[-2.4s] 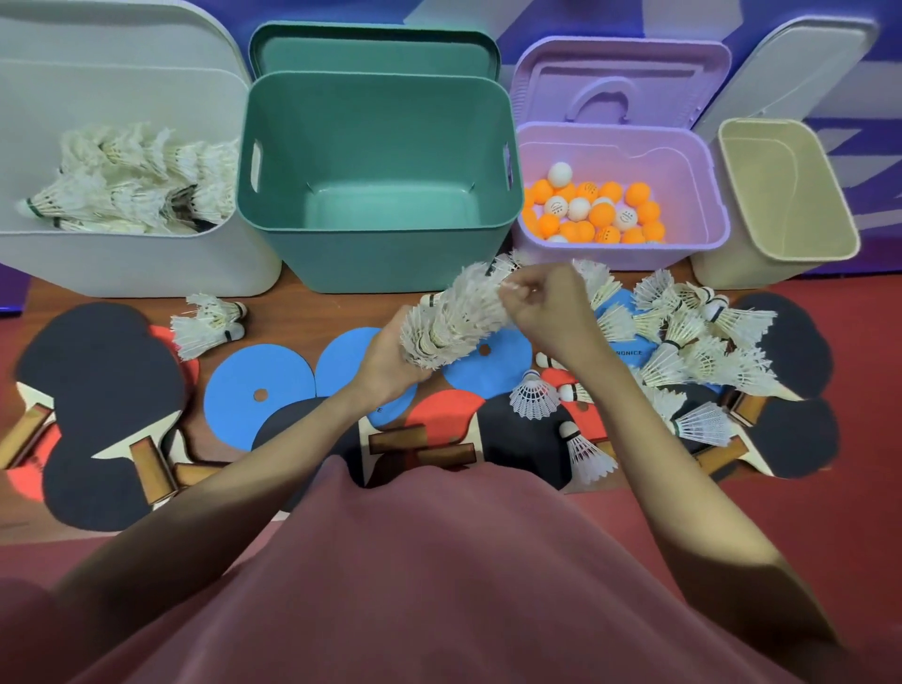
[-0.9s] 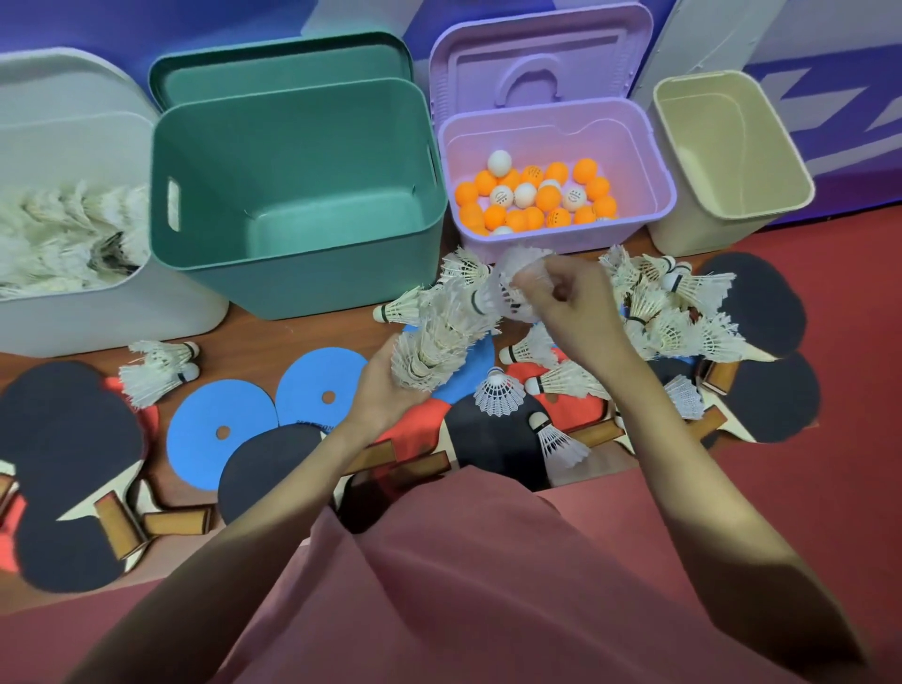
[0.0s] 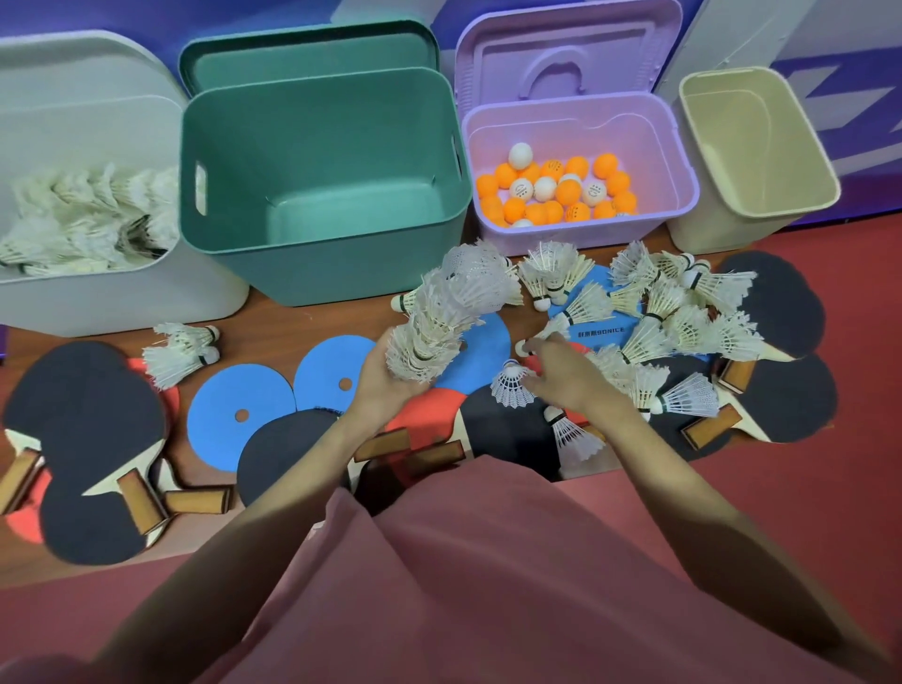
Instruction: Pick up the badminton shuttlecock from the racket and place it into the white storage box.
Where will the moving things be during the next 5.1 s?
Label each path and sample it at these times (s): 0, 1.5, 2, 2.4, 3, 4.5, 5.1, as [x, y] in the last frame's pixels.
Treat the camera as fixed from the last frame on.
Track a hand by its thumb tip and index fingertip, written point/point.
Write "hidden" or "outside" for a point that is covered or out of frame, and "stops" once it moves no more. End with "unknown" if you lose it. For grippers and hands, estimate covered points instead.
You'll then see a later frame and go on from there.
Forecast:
stack of white shuttlecocks: [448, 313] [449, 319] [436, 318] [359, 340] outside [76, 250] [76, 250]
white plastic shuttlecock: [513, 382] [499, 287] hidden hidden hidden hidden hidden
white feather shuttlecock: [547, 336] [547, 336] [529, 339] [426, 288] hidden hidden hidden
left hand: [444, 376]/[421, 339] [433, 376]/[413, 337] [407, 387]/[387, 348] [346, 403]/[324, 362] outside [16, 218]/[5, 181] [332, 338]/[333, 309]
right hand: [528, 374]/[525, 356] [571, 260]/[557, 270] [546, 333]/[549, 311] [457, 297]/[456, 264] [147, 213]/[134, 150] [107, 215]/[95, 192] [430, 313]/[442, 308]

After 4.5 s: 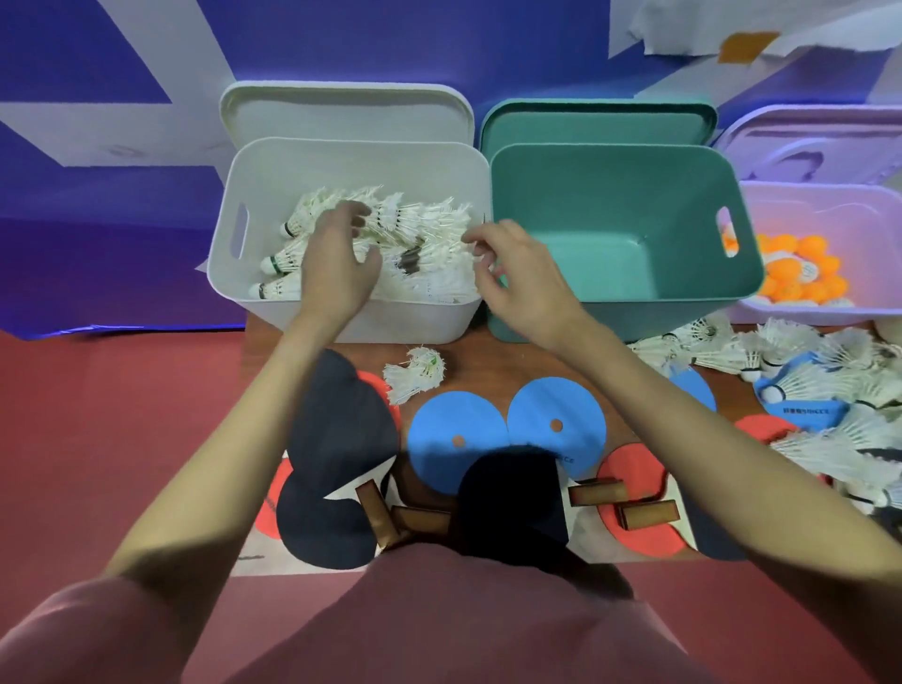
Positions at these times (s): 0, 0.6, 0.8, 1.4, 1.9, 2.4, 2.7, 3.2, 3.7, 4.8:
stack of white shuttlecocks: hidden [644, 355] [646, 354] [634, 391] [651, 380] [680, 389] [678, 381] [664, 386] [708, 395] [720, 391]
white feather shuttlecock: hidden [722, 355] [722, 355] [722, 355] [723, 360] [690, 384] hidden hidden hidden hidden
white feather shuttlecock: hidden [702, 329] [702, 329] [702, 329] [702, 329] [702, 329] [700, 329] [723, 325] [680, 379] hidden
left hand: [371, 247]/[366, 213] [593, 389]/[592, 361] [613, 390]/[608, 368] [629, 411]/[614, 402] [648, 400]/[634, 393] [691, 409]/[673, 386] [680, 407]/[675, 387] [677, 418]/[656, 390] [700, 431]/[711, 393] [714, 431]/[709, 399]
right hand: [484, 263]/[469, 240] [659, 373]/[661, 368] [649, 362]/[661, 378] [696, 380]/[691, 391] [742, 363]/[736, 362] [725, 396]/[711, 404] [736, 333]/[756, 367] [771, 350]/[803, 365] [758, 381]/[775, 419] [770, 380]/[818, 403]

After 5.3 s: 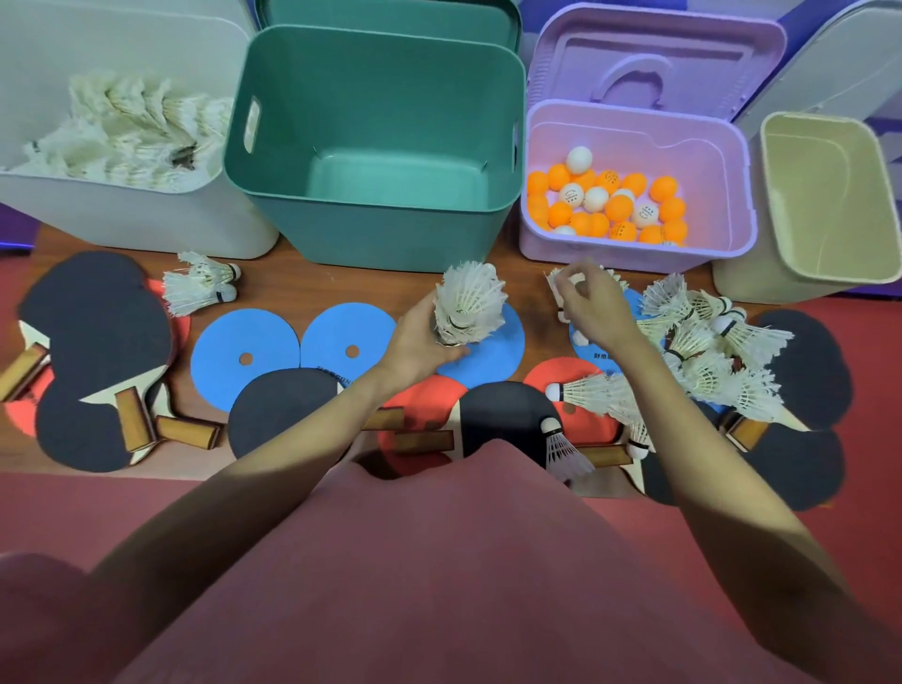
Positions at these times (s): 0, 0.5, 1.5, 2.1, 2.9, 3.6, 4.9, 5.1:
stack of white shuttlecocks: [467, 305] [463, 297] [475, 299] [471, 310] [505, 301] [486, 302] [310, 304] [288, 301]
white feather shuttlecock: [561, 286] [550, 289] [491, 278] hidden hidden hidden hidden hidden
white feather shuttlecock: hidden hidden [597, 290] [579, 236] [533, 276] hidden hidden hidden
white feather shuttlecock: [665, 298] [665, 298] hidden hidden [672, 296] [545, 255] hidden hidden
white feather shuttlecock: [471, 280] [471, 280] [471, 280] [471, 280] [471, 280] hidden [437, 286] [394, 230]
left hand: [468, 351]/[466, 305] [456, 342]/[451, 303] [465, 350]/[458, 314] [457, 360]/[453, 325] [496, 360]/[487, 312] [469, 365]/[459, 321] [318, 370]/[294, 331] [290, 367]/[269, 329]
right hand: [558, 274]/[559, 283] [568, 287]/[569, 290] [620, 288]/[634, 291] [611, 245]/[600, 249] [627, 315]/[644, 298] [570, 269]/[568, 262] [461, 285]/[460, 296] [409, 228]/[418, 246]

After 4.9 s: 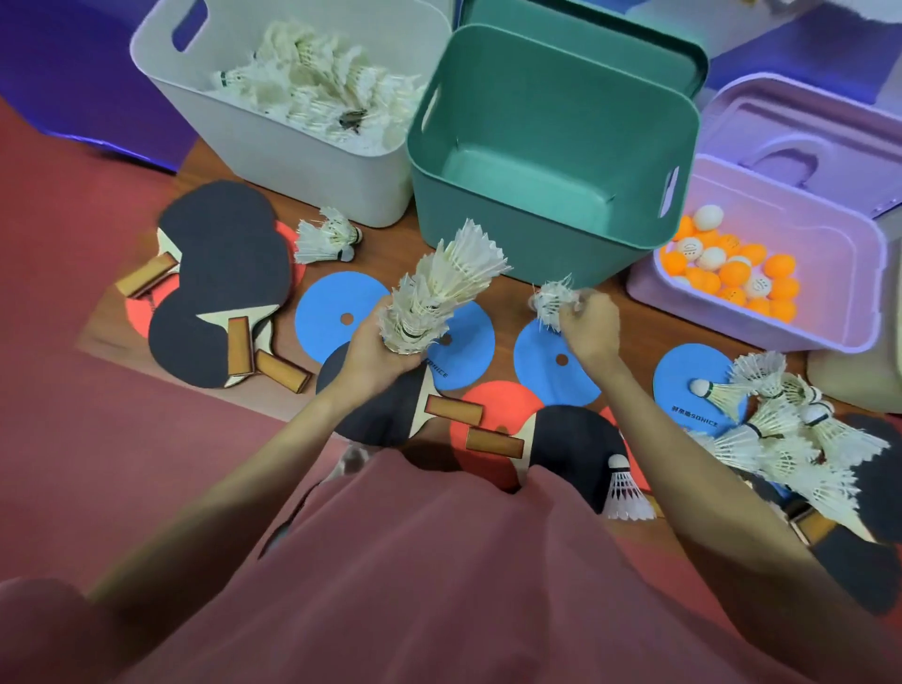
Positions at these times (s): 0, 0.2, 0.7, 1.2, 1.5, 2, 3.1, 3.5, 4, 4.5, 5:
stack of white shuttlecocks: [441, 288] [421, 279] [370, 257] [245, 222] [214, 221] [234, 220] [291, 193] [277, 201] [278, 204] [302, 205] [268, 56]
white feather shuttlecock: [552, 302] [551, 241] [383, 211] hidden hidden hidden hidden hidden hidden hidden hidden
white feather shuttlecock: [320, 244] [320, 244] [320, 244] [312, 237] [308, 233] [320, 202] [316, 120] hidden hidden hidden hidden
white feather shuttlecock: [340, 227] [340, 227] [340, 227] [340, 227] [340, 227] [340, 227] [340, 227] [370, 250] [389, 254] [402, 142] [379, 54]
left hand: [434, 350]/[415, 308] [408, 340]/[393, 299] [346, 322]/[341, 279] [239, 286]/[229, 243] [212, 289]/[206, 250] [222, 280]/[222, 248] [265, 281]/[255, 232] [259, 290]/[249, 237] [253, 290]/[244, 238] [258, 280]/[254, 232] [209, 104]/[167, 18]
right hand: [576, 307]/[575, 317] [571, 245]/[576, 264] [418, 223]/[420, 218] [340, 223]/[338, 222] [316, 254]/[284, 232] [322, 192]/[327, 199] [316, 124]/[324, 105] [373, 269]/[386, 283] [388, 257]/[394, 267] [412, 151]/[410, 155] [370, 75]/[373, 43]

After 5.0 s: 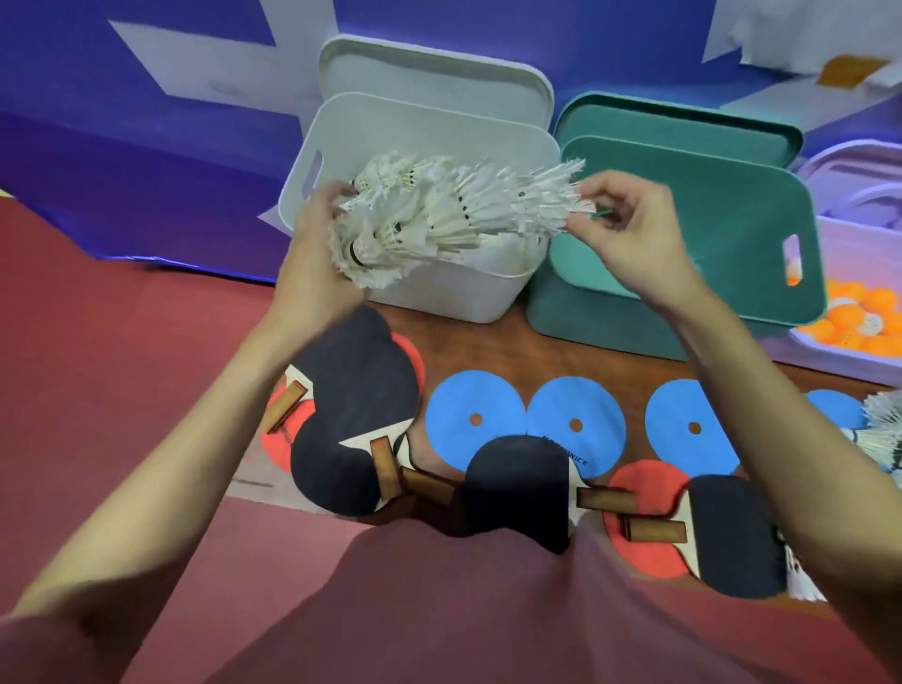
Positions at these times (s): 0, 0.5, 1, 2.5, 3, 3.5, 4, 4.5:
stack of white shuttlecocks: [458, 219] [439, 196] [438, 238] [438, 238] hidden hidden hidden hidden
stack of white shuttlecocks: hidden hidden hidden hidden [827, 571] [837, 566] [767, 481] [805, 473]
white feather shuttlecock: [815, 499] [815, 499] [815, 499] [815, 499] [815, 499] [815, 499] [810, 483] [865, 461]
left hand: [397, 266]/[358, 198] [344, 230]/[363, 197] [386, 238]/[416, 207] [639, 449]/[659, 419] [782, 534]/[836, 524] [799, 533]/[815, 540] [742, 495]/[742, 453] [776, 492]/[783, 460]
right hand: [560, 223]/[565, 197] [513, 228]/[518, 200] [508, 257]/[512, 230] [809, 530]/[822, 501] outside outside [843, 505]/[846, 463] [890, 492]/outside

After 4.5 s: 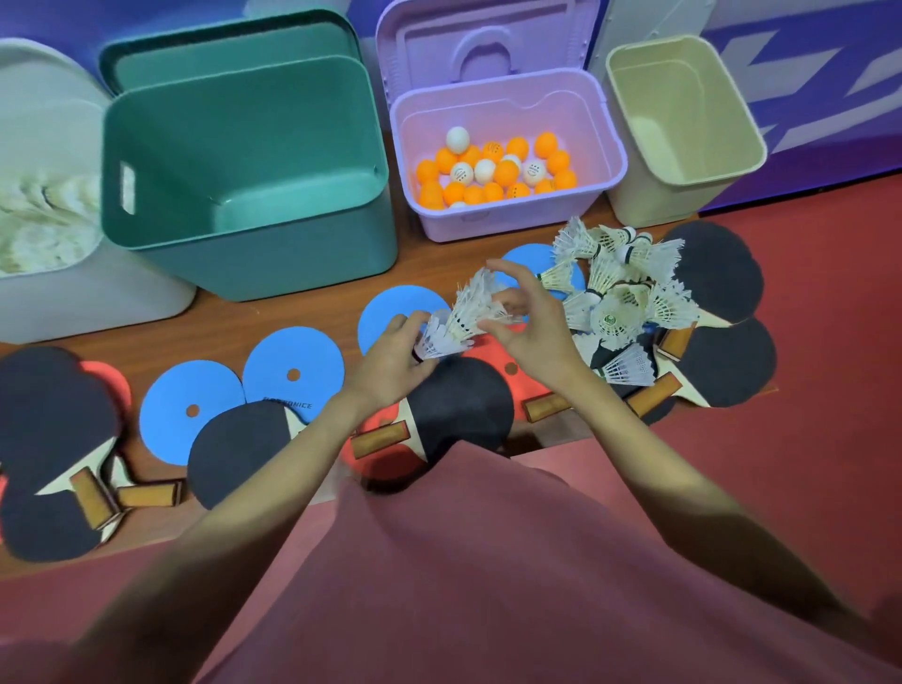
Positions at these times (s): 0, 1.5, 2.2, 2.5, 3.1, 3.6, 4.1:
stack of white shuttlecocks: [441, 336] [504, 325] [519, 341] [527, 342] [514, 332] [511, 326] [520, 298]
white feather shuttlecock: [585, 347] [530, 317] hidden hidden hidden hidden hidden
white plastic shuttlecock: [626, 368] [626, 368] [630, 355] [567, 319] [529, 319] hidden hidden
white feather shuttlecock: [620, 313] [620, 313] [620, 313] [619, 316] [618, 321] [589, 288] [542, 285]
white feather shuttlecock: [671, 305] [671, 305] [671, 305] [671, 305] hidden hidden [637, 299]
left hand: [435, 362]/[435, 330] [507, 358]/[495, 315] [514, 373]/[505, 331] [521, 373]/[516, 329] [505, 371]/[498, 324] [505, 363]/[493, 320] [503, 339]/[492, 302]
right hand: [480, 323]/[487, 266] [541, 342]/[535, 326] [659, 359]/[666, 339] [586, 342]/[583, 333] [633, 323]/[650, 310] [618, 269]/[625, 281] [645, 305]/[652, 300]

